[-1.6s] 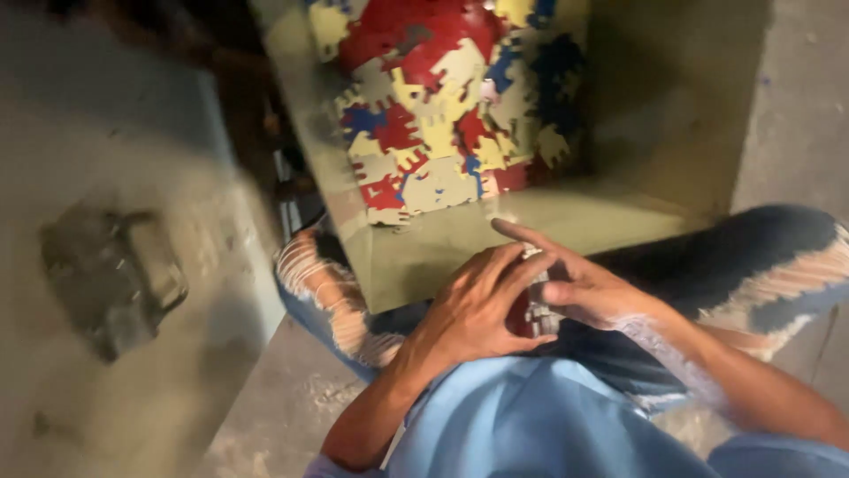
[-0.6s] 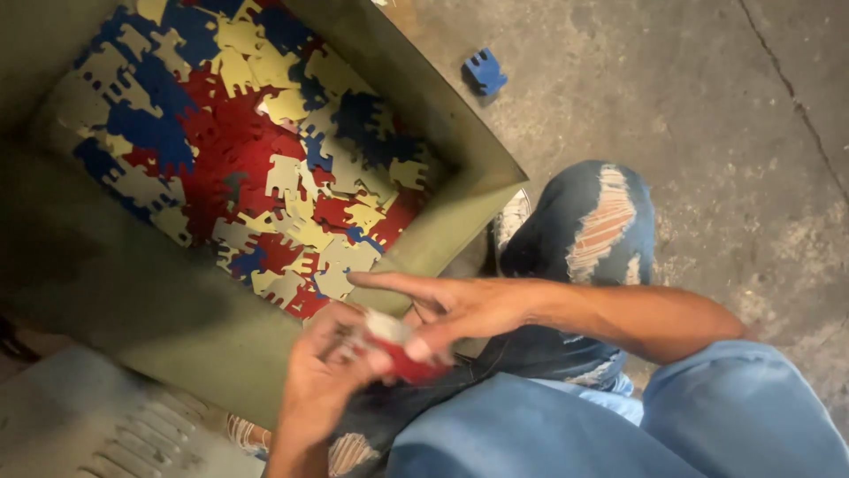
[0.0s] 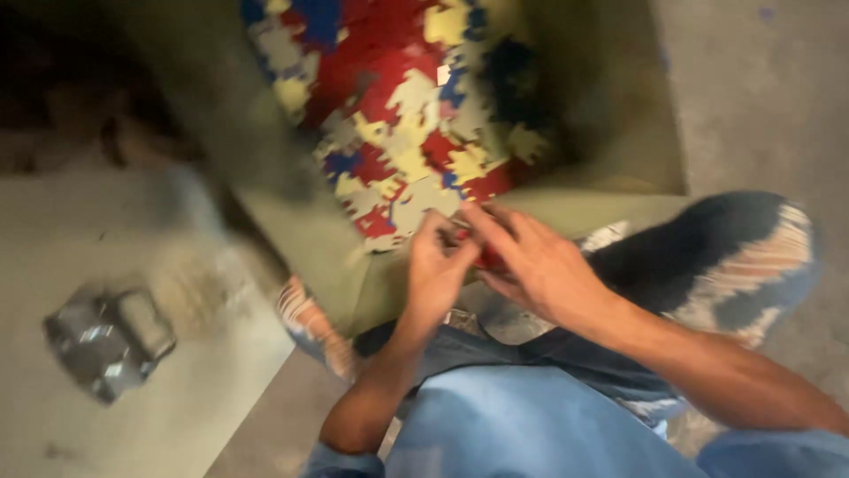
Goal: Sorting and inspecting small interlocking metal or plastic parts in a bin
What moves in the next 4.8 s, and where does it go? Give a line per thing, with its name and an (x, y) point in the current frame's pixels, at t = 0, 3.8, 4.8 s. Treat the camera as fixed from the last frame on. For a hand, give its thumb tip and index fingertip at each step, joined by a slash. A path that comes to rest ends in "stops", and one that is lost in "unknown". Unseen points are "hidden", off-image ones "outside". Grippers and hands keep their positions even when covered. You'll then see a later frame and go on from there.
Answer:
left hand: (478, 239)/(462, 238) (408, 73)/(413, 38) (421, 74)/(417, 68)
right hand: (486, 276)/(467, 208) (648, 262)/(642, 195) (495, 103)/(502, 78)

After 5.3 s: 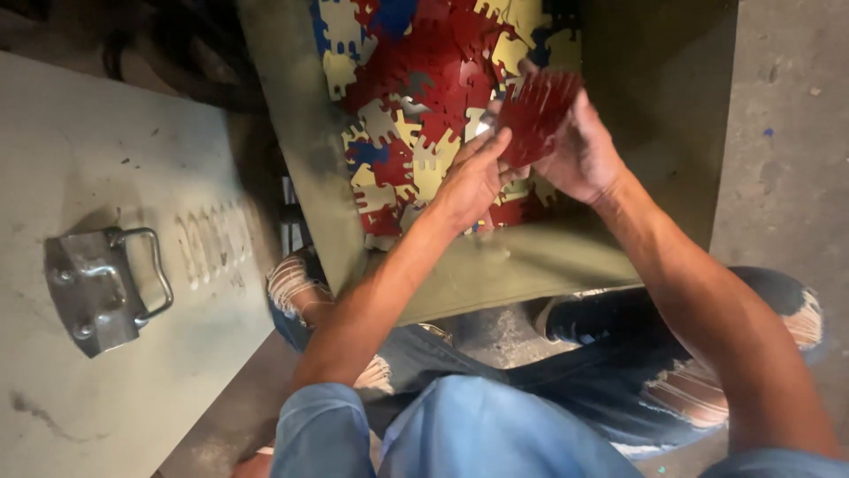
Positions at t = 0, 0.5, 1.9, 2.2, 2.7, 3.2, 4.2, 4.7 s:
stack of red notched plates: (536, 117) (510, 138) (539, 147) (532, 169) (584, 187) (649, 174) (577, 129) (558, 137)
left hand: (506, 135)/(519, 130) (499, 138)/(516, 136) (564, 192)/(533, 151) (560, 206)/(534, 140) (430, 42)/(412, 32) (385, 19)/(392, 26) (446, 142)/(441, 125) (504, 152)/(490, 128)
right hand: (581, 91)/(517, 76) (518, 142)/(503, 89) (551, 117)/(531, 120) (545, 157)/(538, 151) (591, 194)/(576, 142) (669, 171)/(642, 144) (578, 118)/(580, 79) (581, 101)/(555, 90)

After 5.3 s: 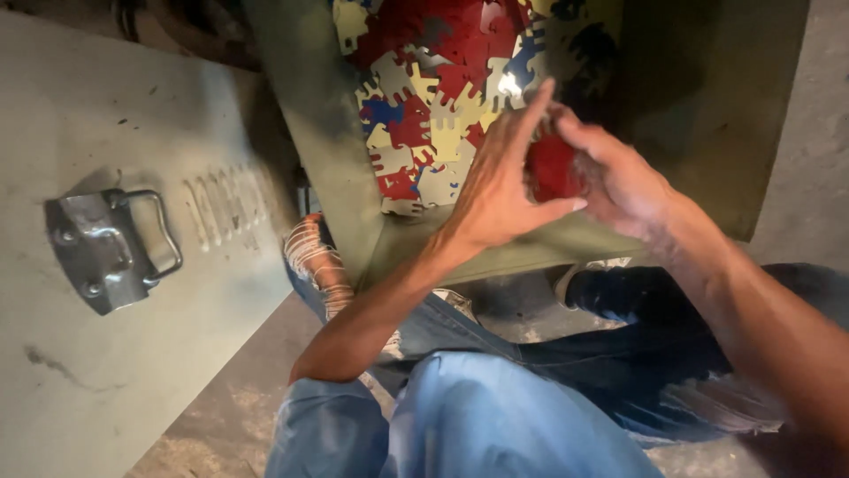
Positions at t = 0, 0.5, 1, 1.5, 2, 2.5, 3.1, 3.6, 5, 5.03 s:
stack of red notched plates: (553, 162) (585, 143) (614, 114) (641, 87) (669, 68) (619, 96) (579, 100) (565, 129) (655, 110) (655, 107)
small bunch of red notched plates: hidden hidden hidden hidden (475, 53) (509, 84) (529, 103) hidden hidden hidden
left hand: (580, 202)/(546, 89) (476, 67)/(475, 59) (429, 49)/outside (466, 33)/(452, 14) (463, 60)/(467, 30) (489, 92)/(479, 80) (512, 106)/(505, 62) (533, 110)/(518, 56) (456, 61)/(476, 50) (457, 55)/(479, 40)
right hand: (569, 125)/(532, 113) (593, 144)/(568, 104) (622, 114)/(598, 71) (658, 84)/(646, 19) (687, 59)/outside (613, 76)/(613, 40) (578, 78)/(553, 68) (559, 99)/(533, 63) (675, 35)/(610, 53) (675, 35)/(610, 52)

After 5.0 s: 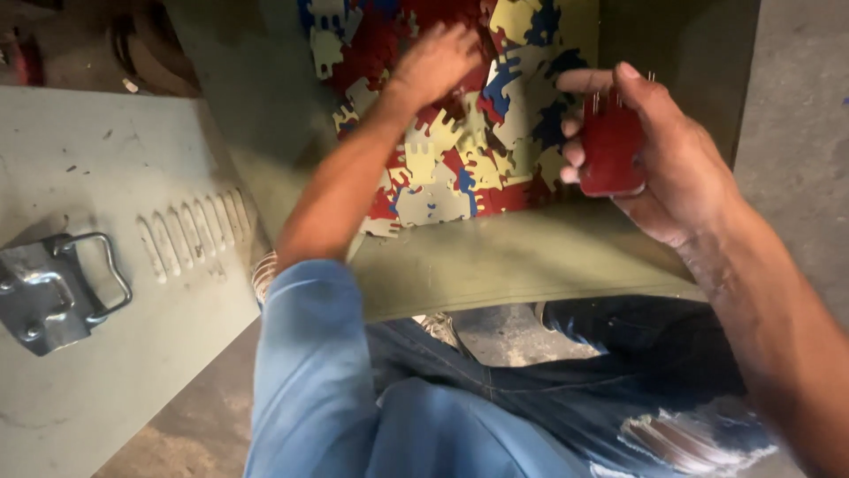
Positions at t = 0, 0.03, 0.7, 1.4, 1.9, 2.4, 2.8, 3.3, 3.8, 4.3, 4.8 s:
stack of red notched plates: (613, 146) (612, 143) (547, 136) (538, 143) (522, 113) (509, 154) (532, 132) (558, 144) stops
red notched plate: (470, 72) (469, 70) (494, 141) (490, 116) (494, 139) hidden hidden hidden hidden hidden hidden
left hand: (440, 65)/(462, 53) (441, 59)/(463, 43) (473, 131)/(476, 113) (470, 129)/(469, 110) (477, 136)/(478, 121) (484, 143)/(471, 111) (455, 110)/(446, 80) (483, 167)/(492, 149) (485, 190)/(503, 167) (493, 191)/(495, 180) (498, 191)/(504, 178)
right hand: (627, 70)/(568, 80) (627, 69)/(568, 78) (509, 131)/(516, 130) (514, 106)/(516, 86) (524, 82)/(490, 73) (531, 74)/(478, 103) (528, 108)/(502, 90) (568, 107)/(544, 89) (575, 107)/(548, 100) (573, 108)/(540, 106) (577, 95)/(544, 89)

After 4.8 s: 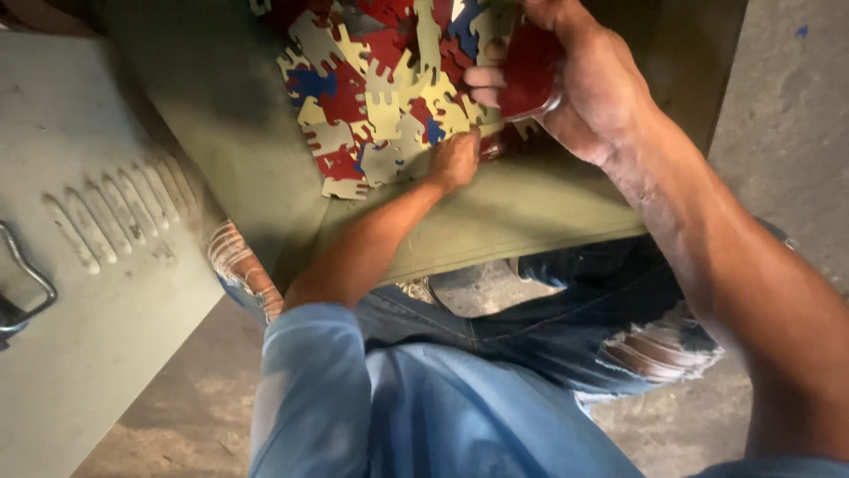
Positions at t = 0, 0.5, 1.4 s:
stack of red notched plates: (532, 69) (515, 43) (513, 129)
red notched plate: (488, 146) (492, 77) hidden
left hand: (469, 149)/(474, 134) (472, 99)/(468, 82) (377, 11)/(354, 13)
right hand: (543, 9)/(507, 11) (504, 26)/outside (489, 128)/(469, 91)

